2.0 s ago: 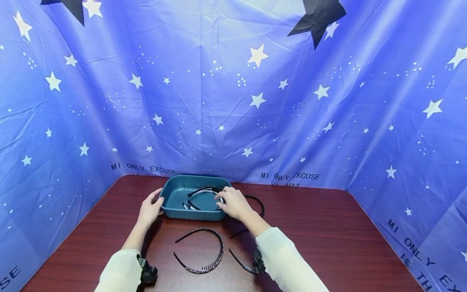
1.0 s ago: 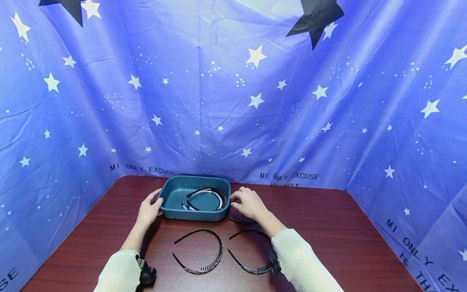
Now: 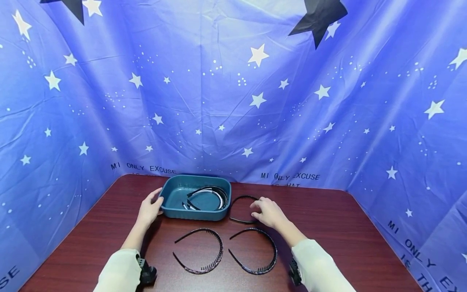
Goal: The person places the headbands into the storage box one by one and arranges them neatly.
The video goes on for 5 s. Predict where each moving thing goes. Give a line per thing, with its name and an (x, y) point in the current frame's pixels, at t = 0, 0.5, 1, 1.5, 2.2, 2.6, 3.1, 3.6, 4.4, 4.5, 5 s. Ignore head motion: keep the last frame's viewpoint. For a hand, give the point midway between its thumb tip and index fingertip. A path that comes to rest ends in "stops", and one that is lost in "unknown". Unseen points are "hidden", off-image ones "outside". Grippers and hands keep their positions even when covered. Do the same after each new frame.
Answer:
plain black headband: (247, 209) (247, 209) (247, 209) (247, 209) (248, 207) (248, 206) (252, 204) (257, 203) (258, 197) stops
right hand: (255, 213) (260, 217) (260, 218) (259, 221) (257, 220) (258, 218) (262, 216) (267, 214) (269, 210) stops

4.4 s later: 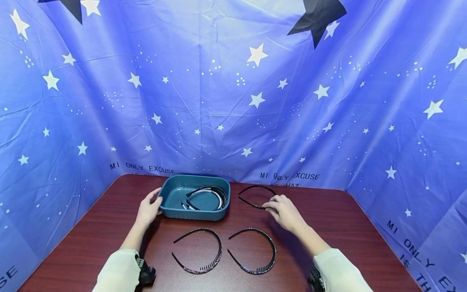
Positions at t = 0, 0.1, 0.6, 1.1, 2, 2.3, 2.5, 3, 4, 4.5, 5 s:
plain black headband: (257, 197) (257, 197) (256, 195) (255, 194) (246, 192) (240, 191) (236, 191) (229, 191) (208, 193) (204, 196) (205, 196)
right hand: (268, 210) (268, 210) (267, 208) (266, 207) (256, 205) (251, 205) (247, 205) (239, 205) (218, 208) (214, 209) (213, 208)

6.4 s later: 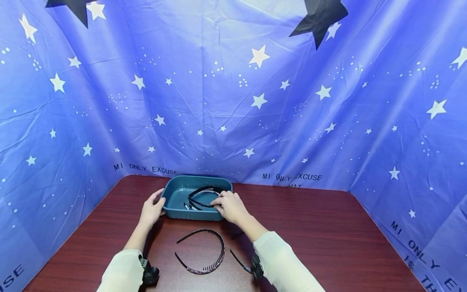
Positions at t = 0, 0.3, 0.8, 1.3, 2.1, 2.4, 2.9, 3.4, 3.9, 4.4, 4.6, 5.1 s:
toothed headband with bluish decorations: (247, 256) (247, 256) (247, 256) (247, 256) (247, 256) (247, 256) (247, 256) (247, 256) (247, 256) (259, 249) stops
right hand: (215, 207) (215, 207) (215, 207) (218, 203) (231, 206) (237, 208) (249, 218) (260, 229) (269, 237) (273, 242) stops

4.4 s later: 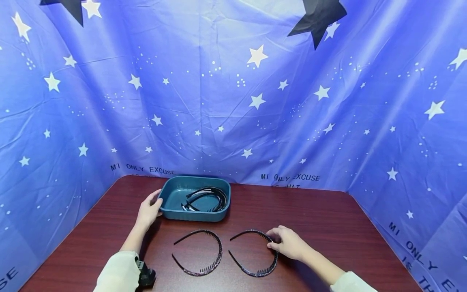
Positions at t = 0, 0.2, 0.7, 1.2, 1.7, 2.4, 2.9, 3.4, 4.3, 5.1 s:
toothed headband with bluish decorations: (255, 253) (255, 253) (256, 253) (256, 250) (256, 231) (250, 214) (244, 206) (238, 202) (229, 198) (221, 196)
right hand: (271, 243) (270, 244) (273, 242) (275, 238) (275, 221) (271, 205) (265, 196) (258, 193) (249, 190) (240, 188)

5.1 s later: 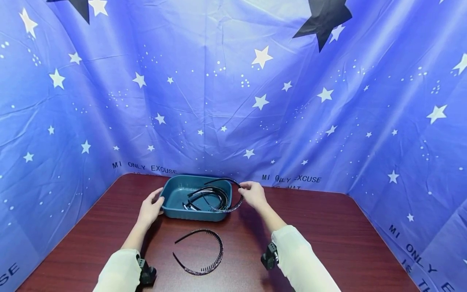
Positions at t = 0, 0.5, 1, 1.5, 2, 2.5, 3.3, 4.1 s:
toothed headband with bluish decorations: (224, 195) (217, 194) (215, 194) (213, 193) (213, 194) stops
right hand: (242, 188) (236, 187) (235, 187) (234, 187) (232, 188) stops

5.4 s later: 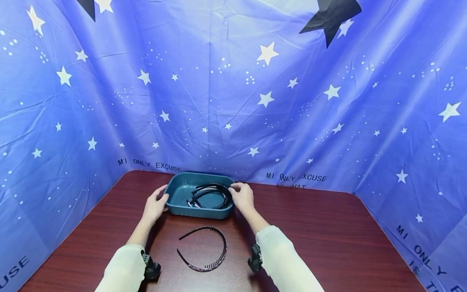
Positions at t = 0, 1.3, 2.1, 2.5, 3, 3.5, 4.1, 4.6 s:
right hand: (233, 188) (239, 200) (234, 215) (227, 227) (220, 236) (219, 237) (221, 237) (223, 235)

